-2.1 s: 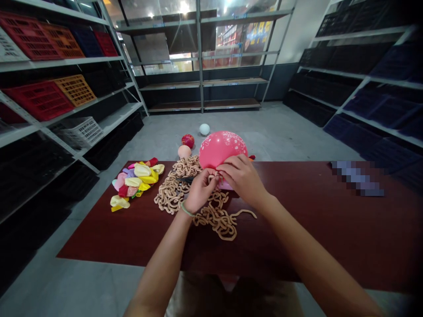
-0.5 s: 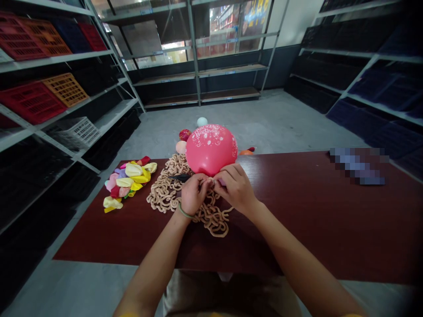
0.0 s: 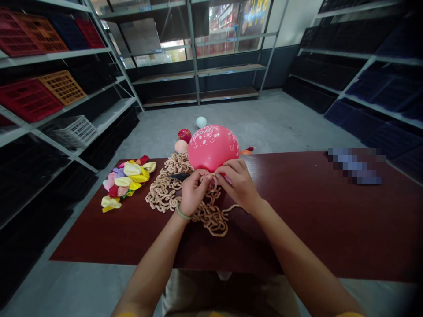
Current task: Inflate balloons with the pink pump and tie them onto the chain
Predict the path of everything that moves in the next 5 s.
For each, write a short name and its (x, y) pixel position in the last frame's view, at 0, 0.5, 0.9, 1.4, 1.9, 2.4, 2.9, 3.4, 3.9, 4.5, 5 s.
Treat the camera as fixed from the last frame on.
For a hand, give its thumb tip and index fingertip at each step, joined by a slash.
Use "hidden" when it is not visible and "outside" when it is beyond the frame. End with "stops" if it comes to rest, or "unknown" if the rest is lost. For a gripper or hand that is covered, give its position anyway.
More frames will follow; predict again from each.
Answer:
pink Happy Birthday balloon: (213, 148) (213, 148) (213, 147) (215, 148) (215, 148) (210, 143) (212, 146) (225, 147) (230, 115) (222, 153) (222, 153)
left hand: (211, 176)/(210, 179) (212, 176)/(212, 178) (209, 178)/(209, 176) (209, 176)/(210, 176) (207, 175)/(206, 176) (203, 172)/(203, 175) (207, 173)/(207, 176) (219, 184)/(221, 182) (215, 152)/(212, 134) (189, 160)/(193, 156) (138, 201)/(141, 195)
right hand: (219, 176)/(216, 175) (217, 177)/(217, 177) (214, 179)/(215, 180) (219, 176)/(213, 172) (220, 174)/(217, 173) (223, 173)/(220, 172) (226, 170)/(242, 146) (234, 161)/(261, 139) (238, 131)/(261, 112) (226, 158)/(222, 157) (193, 198)/(189, 197)

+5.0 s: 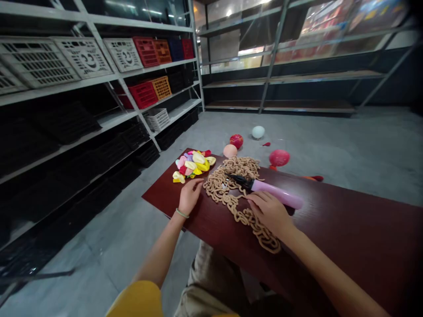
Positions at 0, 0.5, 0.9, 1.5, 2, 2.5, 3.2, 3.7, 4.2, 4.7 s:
pale yellow balloon: (178, 177) (179, 177) (193, 172) (272, 182) (282, 188) (265, 182) (222, 164) (228, 166) (229, 166) (236, 168)
pink hand pump with black nozzle: (269, 190) (269, 190) (269, 190) (269, 190) (269, 190) (269, 190) (266, 190) (278, 197) stops
left hand: (202, 183)/(204, 180) (177, 176)/(178, 173) (191, 171)/(192, 170) (268, 176)/(264, 176) (279, 190)/(279, 195) (274, 183)/(279, 185) (230, 161)/(229, 156) (233, 163)/(235, 159) (236, 164)/(238, 159) (244, 166)/(245, 162)
right hand: (250, 201)/(245, 199) (224, 198)/(221, 199) (232, 195)/(228, 193) (280, 196)/(276, 193) (294, 195)/(293, 196) (284, 203)/(279, 196) (280, 201)/(279, 187) (293, 213)/(289, 196) (292, 213)/(289, 195) (289, 213)/(287, 195)

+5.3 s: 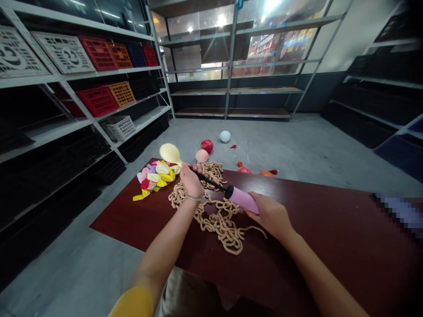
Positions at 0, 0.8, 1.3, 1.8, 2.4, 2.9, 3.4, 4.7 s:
pale yellow balloon: (170, 153) (181, 161) (185, 164) (162, 170) (166, 164) (186, 165) (161, 169) (175, 168)
pink hand pump with black nozzle: (238, 196) (232, 197) (234, 200) (240, 198) (244, 197) (236, 199) (247, 198) (241, 198)
left hand: (186, 160)/(191, 167) (198, 168)/(202, 173) (203, 172)/(206, 178) (183, 167)/(189, 172) (189, 170)/(192, 173) (207, 175)/(209, 180) (185, 170)/(186, 174) (201, 171)/(204, 177)
right hand: (248, 207)/(249, 195) (242, 209)/(242, 194) (243, 211)/(245, 199) (252, 207)/(254, 196) (252, 207)/(253, 195) (242, 210)/(244, 198) (256, 206)/(258, 195) (248, 208)/(250, 195)

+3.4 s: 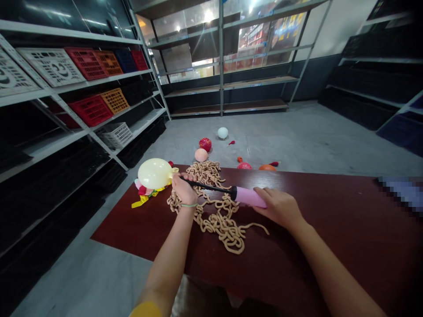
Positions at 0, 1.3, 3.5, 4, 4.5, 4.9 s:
pale yellow balloon: (155, 173) (168, 171) hidden (150, 175) (162, 176) (143, 178)
pink hand pump with black nozzle: (243, 195) (237, 196) (239, 190) (244, 188) (234, 192) (246, 188)
left hand: (180, 173)/(181, 177) (195, 172)/(199, 178) unknown
right hand: (255, 202)/(256, 190) (247, 205)/(248, 192) (256, 196)/(253, 184) (264, 194)/(258, 182) (249, 200)/(246, 187) (265, 194)/(260, 182)

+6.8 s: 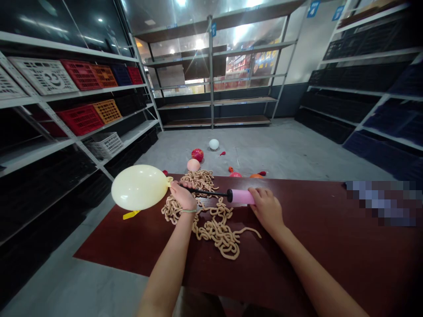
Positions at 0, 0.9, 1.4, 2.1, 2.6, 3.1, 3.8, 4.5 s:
pale yellow balloon: (139, 188) (147, 182) (155, 173) (163, 172) (142, 182) (158, 172) (159, 165) (161, 171)
pink hand pump with black nozzle: (238, 196) (239, 197) (231, 198) (229, 202) (237, 198) (230, 200) stops
left hand: (176, 180)/(181, 184) (181, 181)/(185, 184) (191, 180)/(197, 187) (197, 182)/(203, 189) (182, 181)/(188, 186) (193, 181)/(199, 187) (195, 181)/(201, 188) (194, 181)/(202, 189)
right hand: (254, 201)/(250, 189) (255, 202)/(250, 190) (245, 205)/(240, 192) (242, 208)/(237, 197) (251, 203)/(248, 193) (245, 207)/(240, 195) (241, 210)/(237, 198) (242, 208)/(238, 197)

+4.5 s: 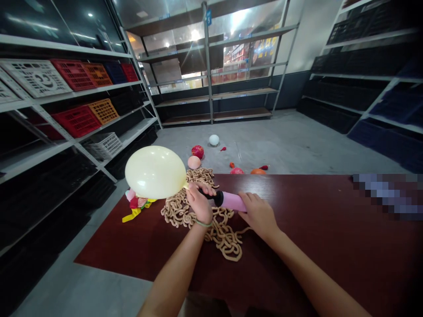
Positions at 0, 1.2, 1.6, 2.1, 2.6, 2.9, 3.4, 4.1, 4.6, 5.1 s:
pale yellow balloon: (155, 173) (122, 187) (160, 172) (127, 185) (158, 172) (118, 194) (163, 170) (130, 155) (156, 157) (190, 151)
pink hand pump with black nozzle: (230, 201) (240, 193) (228, 201) (237, 196) (229, 199) (236, 197) (226, 200) (242, 187) (225, 185) (226, 193)
left hand: (191, 182)/(200, 189) (173, 181)/(177, 185) (190, 181)/(198, 189) (174, 181)/(177, 186) (187, 181)/(194, 188) (171, 180)/(176, 185) (190, 182)/(197, 188) (163, 176)/(171, 183) (182, 182)/(183, 190) (193, 185)/(195, 192)
right hand: (243, 206)/(239, 195) (257, 199)/(252, 187) (241, 207)/(237, 197) (254, 200)/(250, 189) (245, 205)/(240, 194) (253, 202)/(248, 191) (238, 209)/(231, 193) (249, 197)/(248, 181) (237, 189)/(231, 178) (234, 196)/(227, 181)

